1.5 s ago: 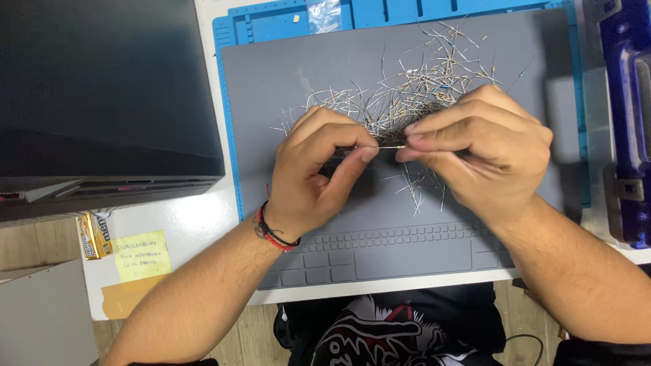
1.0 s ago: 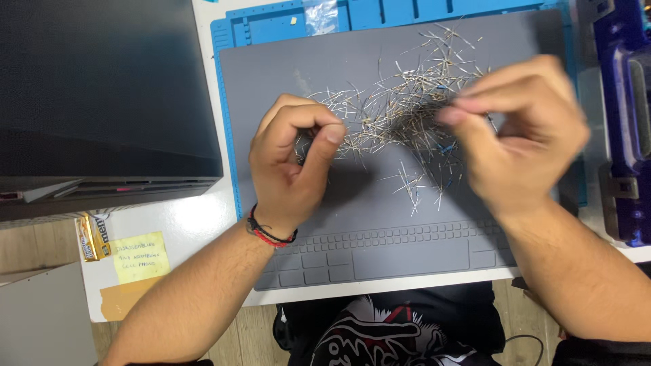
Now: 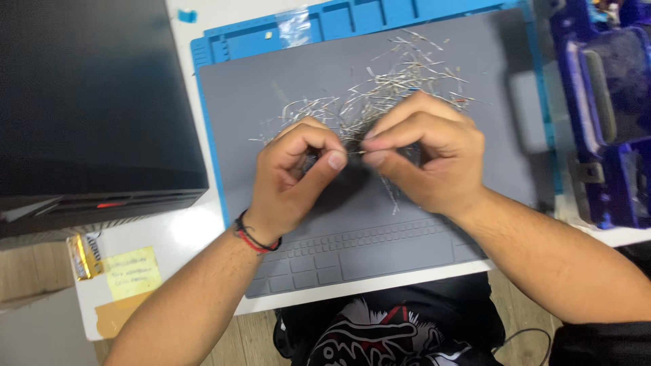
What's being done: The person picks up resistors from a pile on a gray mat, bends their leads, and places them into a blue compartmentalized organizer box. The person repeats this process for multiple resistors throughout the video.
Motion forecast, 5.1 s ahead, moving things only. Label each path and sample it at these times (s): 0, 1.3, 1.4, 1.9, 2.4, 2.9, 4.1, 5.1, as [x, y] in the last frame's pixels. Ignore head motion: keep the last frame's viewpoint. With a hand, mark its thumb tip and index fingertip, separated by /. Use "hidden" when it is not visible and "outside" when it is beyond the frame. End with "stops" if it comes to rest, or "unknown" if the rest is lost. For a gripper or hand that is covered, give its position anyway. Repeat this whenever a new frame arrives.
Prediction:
small resistor with wire leads: hidden hidden hidden hidden [348, 127] [350, 137] [342, 126] outside
left hand: [340, 153]/[338, 161] [338, 161]/[342, 169] [332, 155]/[340, 165] [289, 135]/[311, 173] [326, 144]/[321, 138] [345, 144]/[342, 138] [334, 137]/[341, 127] [341, 144]/[348, 146]

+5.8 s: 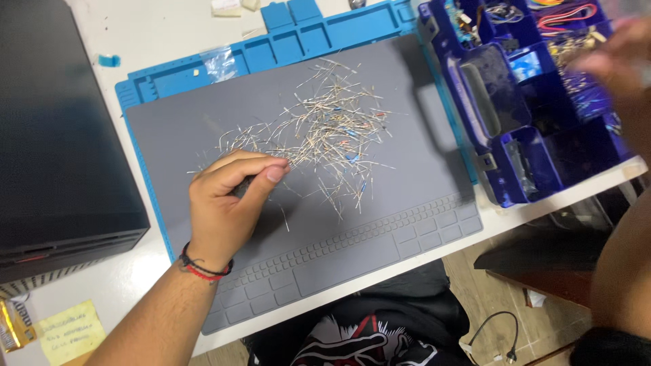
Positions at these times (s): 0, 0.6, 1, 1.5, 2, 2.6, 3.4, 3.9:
small resistor with wire leads: hidden [284, 178] [284, 177] [279, 169] [283, 176] [319, 134] [284, 166] [287, 169]
left hand: [279, 167]/[285, 168] [293, 187]/[292, 174] [284, 183]/[290, 179] [277, 172]/[274, 182] [284, 178]/[279, 190] [275, 170]/[272, 178] [278, 169]/[276, 152] [279, 173]/[278, 169]
right hand: [586, 63]/[604, 47] [287, 173]/[288, 172] [289, 172]/[288, 172] [287, 169]/[286, 162] [285, 172]/[290, 177] [323, 127]/[322, 121] [292, 171]/[294, 154] [292, 167]/[296, 166]

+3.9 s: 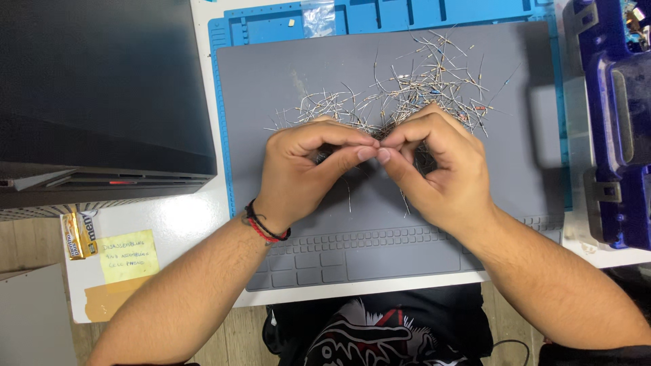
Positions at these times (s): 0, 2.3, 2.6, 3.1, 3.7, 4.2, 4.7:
small resistor with wire leads: [349, 191] [349, 191] [349, 191] [361, 167] [374, 139] [368, 135] [366, 133]
left hand: [370, 151]/[371, 147] [305, 114]/[325, 120] [274, 102]/[307, 111] [291, 104]/[322, 117] [370, 144]/[367, 111] [364, 135]/[367, 132] [353, 121]/[357, 122]
right hand: [383, 147]/[389, 148] [518, 173]/[541, 154] [357, 178]/[344, 182] [347, 183]/[357, 194] [379, 135]/[381, 133] [374, 135]/[375, 133] [374, 137]/[377, 133]

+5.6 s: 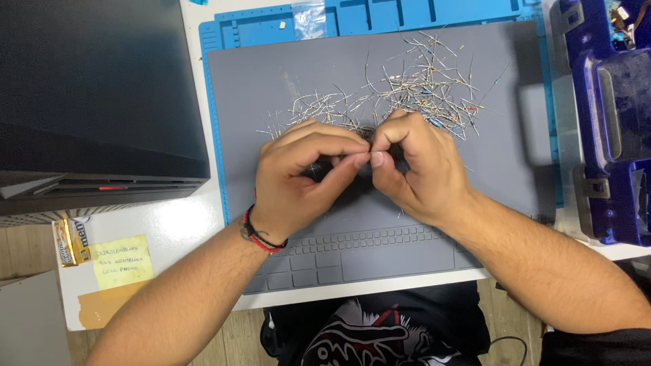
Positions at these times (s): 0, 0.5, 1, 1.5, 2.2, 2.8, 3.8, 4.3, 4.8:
small resistor with wire leads: [369, 151] [370, 151] [357, 139] [365, 154] [332, 127] [355, 148] [388, 139] outside hidden
left hand: [365, 153]/[367, 152] [363, 155]/[364, 154] [350, 136]/[351, 137] [360, 151]/[362, 149] [325, 130]/[327, 128] [346, 145]/[346, 146] [308, 119]/[317, 124] [302, 123]/[307, 134] [304, 115]/[312, 122]
right hand: [375, 150]/[380, 150] [379, 148]/[383, 151] [385, 143]/[393, 136] [367, 155]/[374, 153] [394, 135]/[408, 127] [371, 148]/[378, 151] [398, 132]/[407, 136] outside outside

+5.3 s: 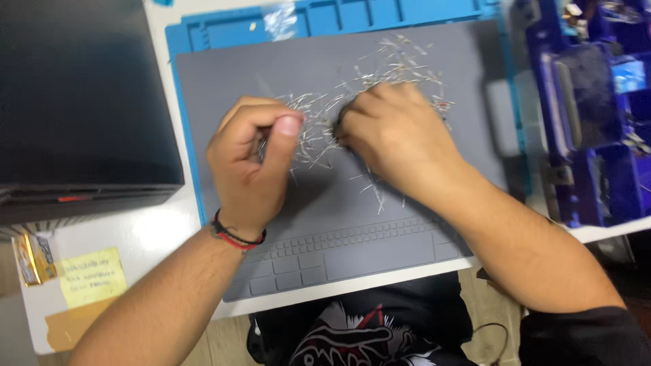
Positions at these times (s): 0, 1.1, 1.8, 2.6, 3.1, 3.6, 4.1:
small beige resistor with wire leads: hidden [324, 121] [317, 116] [329, 128] [345, 119] [340, 124] [340, 130]
left hand: [288, 117]/[299, 124] [335, 139]/[325, 109] [311, 121]/[318, 116] [321, 129]/[315, 130] [315, 129]/[306, 98] [332, 136]/[330, 125] [335, 139]/[335, 133]
right hand: [344, 134]/[345, 132] [337, 120]/[334, 120] [333, 129]/[347, 106] [345, 133]/[350, 111] [344, 118]/[353, 115] [339, 122]/[347, 119] [339, 130]/[347, 128]

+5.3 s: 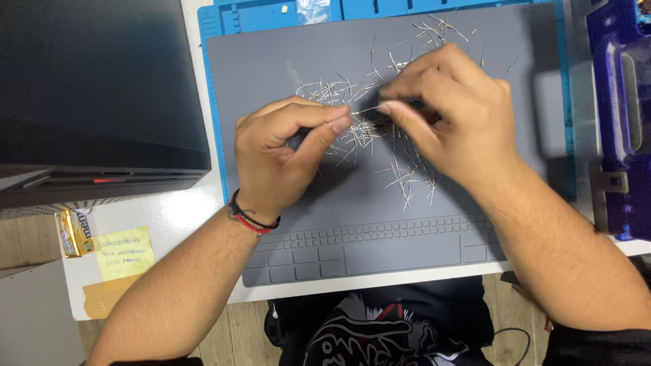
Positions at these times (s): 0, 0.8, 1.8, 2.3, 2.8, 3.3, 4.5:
small beige resistor with wire leads: [356, 113] [369, 127] [365, 129] [369, 133] [383, 104] [364, 119] [369, 124]
left hand: [347, 118]/[347, 118] [358, 134]/[363, 134] [359, 137]/[360, 134] [356, 140]/[364, 139] [338, 109]/[342, 92] [337, 115]/[343, 85] [358, 127]/[361, 122]
right hand: [380, 98]/[389, 96] [378, 117]/[377, 121] [370, 122]/[375, 118] [379, 121]/[378, 125] [380, 104]/[391, 104] [364, 119]/[374, 114] [369, 123]/[379, 116]

